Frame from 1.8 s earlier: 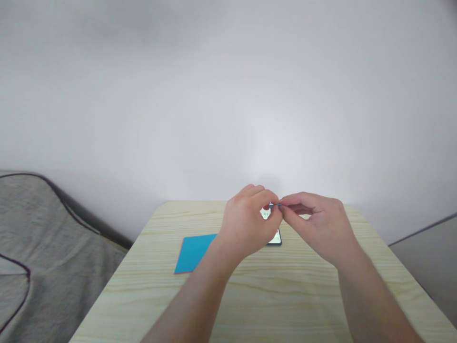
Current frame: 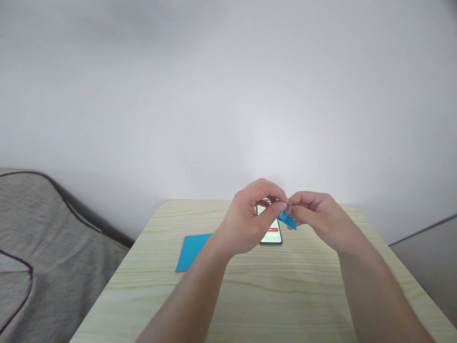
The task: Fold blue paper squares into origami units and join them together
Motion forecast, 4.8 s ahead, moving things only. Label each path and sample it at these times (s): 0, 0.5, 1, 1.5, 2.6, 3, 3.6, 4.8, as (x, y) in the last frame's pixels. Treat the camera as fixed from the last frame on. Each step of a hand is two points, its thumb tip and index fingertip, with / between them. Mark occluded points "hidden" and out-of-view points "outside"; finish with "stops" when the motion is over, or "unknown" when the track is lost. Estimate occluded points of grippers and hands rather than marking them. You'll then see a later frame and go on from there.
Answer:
blue folded origami unit: (287, 218) (286, 204) (285, 201) (283, 199) (286, 195) (286, 197) (289, 195) (289, 192)
left hand: (286, 205)/(289, 205) (281, 207)/(285, 205) (282, 201)/(285, 202) (279, 198)/(284, 203) (281, 200)/(287, 199) (279, 200)/(282, 205) (279, 201)/(281, 207) (283, 208)/(291, 203)
right hand: (286, 209)/(284, 213) (289, 201)/(288, 205) (286, 199)/(290, 206) (286, 196)/(291, 205) (287, 194)/(292, 205) (286, 197)/(291, 208) (289, 199)/(294, 213) (287, 199)/(289, 213)

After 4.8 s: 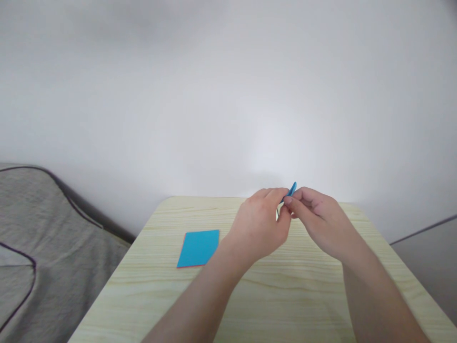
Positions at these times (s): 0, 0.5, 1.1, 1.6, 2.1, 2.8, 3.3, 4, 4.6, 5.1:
blue folded origami unit: (291, 191) (289, 198) (291, 198) (293, 197) (292, 199) (288, 198) (288, 198) (289, 197) (294, 198) (296, 202)
left hand: (284, 206)/(291, 202) (279, 205)/(288, 205) (291, 201)/(286, 205) (294, 202)/(287, 208) (292, 200)/(284, 208) (284, 203)/(282, 207) (281, 201)/(278, 206) (278, 194)/(279, 208) (288, 204)/(287, 205) (288, 205)/(291, 210)
right hand: (289, 198)/(290, 212) (289, 199)/(290, 200) (297, 194)/(295, 199) (293, 203)/(295, 212) (293, 201)/(293, 212) (294, 201)/(294, 212) (297, 198)/(296, 210) (303, 196)/(296, 206) (294, 201)/(294, 207) (294, 206)/(294, 210)

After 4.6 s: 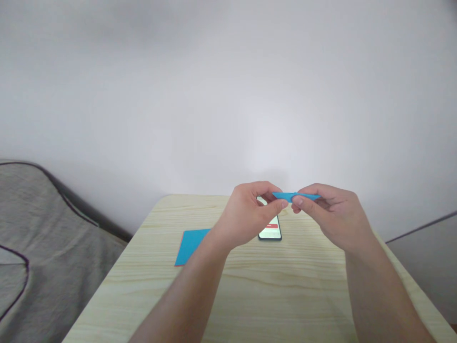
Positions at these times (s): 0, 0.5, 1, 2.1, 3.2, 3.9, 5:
blue folded origami unit: (294, 196) (296, 200) (293, 195) (293, 199) (299, 202) (303, 210) (312, 203)
left hand: (289, 202)/(287, 203) (289, 203)/(291, 208) (280, 197)/(284, 199) (283, 195)/(287, 202) (284, 196)/(285, 204) (291, 200)/(283, 205) (294, 197)/(289, 206)
right hand: (294, 199)/(294, 205) (294, 204)/(294, 208) (296, 204)/(293, 200) (294, 199)/(295, 195) (296, 203)/(289, 203) (306, 211)/(302, 210) (317, 206)/(312, 205)

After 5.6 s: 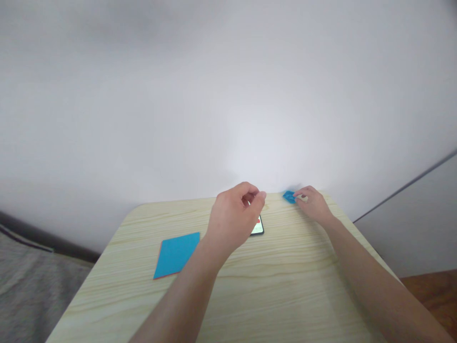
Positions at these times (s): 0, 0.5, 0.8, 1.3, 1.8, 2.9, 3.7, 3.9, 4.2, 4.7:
blue paper square: (176, 254) (176, 254) (176, 254) (176, 254) (180, 260) (261, 293) (254, 284) stops
left hand: (264, 193)/(261, 201) (253, 187)/(253, 189) (212, 226)/(213, 220) (188, 269)/(191, 253) (184, 263)/(189, 260) (245, 304)/(251, 300) (242, 304)/(245, 293) (241, 302)/(244, 293) (240, 302)/(242, 293) (247, 294)/(246, 273)
right hand: (297, 198)/(293, 196) (298, 206)/(294, 204) (254, 238)/(249, 236) (208, 265)/(203, 259) (206, 266)/(201, 260) (281, 306)/(273, 300) (266, 279)/(265, 274) (263, 275)/(263, 275) (260, 272)/(260, 274) (258, 272)/(258, 273)

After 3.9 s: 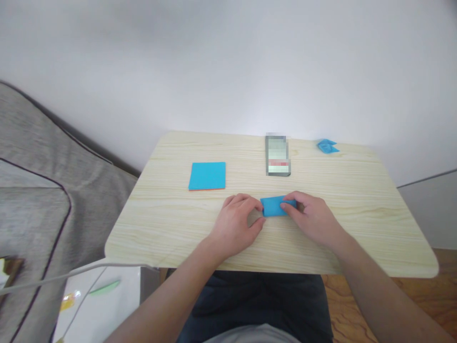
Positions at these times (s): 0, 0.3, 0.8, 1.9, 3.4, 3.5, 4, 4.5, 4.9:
blue paper square: (276, 206) (274, 204) (273, 202) (273, 196) (265, 187) (265, 187) (264, 187) (268, 189) (277, 194)
left hand: (261, 218)/(264, 212) (260, 218)/(263, 212) (267, 213)/(268, 199) (260, 218)/(264, 189) (256, 214)/(266, 203) (256, 214)/(265, 203) (256, 214)/(265, 203) (261, 212)/(262, 193) (267, 207)/(272, 185)
right hand: (283, 204)/(282, 205) (281, 202)/(280, 204) (279, 201)/(278, 202) (281, 200)/(278, 197) (275, 196)/(273, 196) (275, 197)/(273, 196) (275, 197)/(272, 196) (276, 197)/(271, 193) (279, 196)/(273, 187)

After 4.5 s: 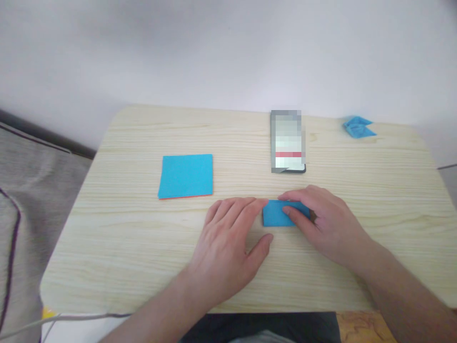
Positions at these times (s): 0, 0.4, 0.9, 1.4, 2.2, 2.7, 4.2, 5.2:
blue paper square: (283, 213) (288, 215) (290, 219) (285, 222) (279, 218) (278, 217) (283, 215) (283, 217)
left hand: (267, 234)/(269, 206) (275, 224)/(284, 193) (273, 228)/(278, 207) (269, 235)/(273, 206) (262, 236)/(274, 225) (262, 234)/(271, 224) (265, 230)/(274, 223) (266, 231)/(275, 226)
right hand: (288, 209)/(281, 201) (293, 210)/(285, 195) (297, 222)/(290, 201) (291, 224)/(287, 222) (281, 214)/(284, 216) (279, 213)/(283, 216) (299, 210)/(300, 201) (300, 210)/(302, 197)

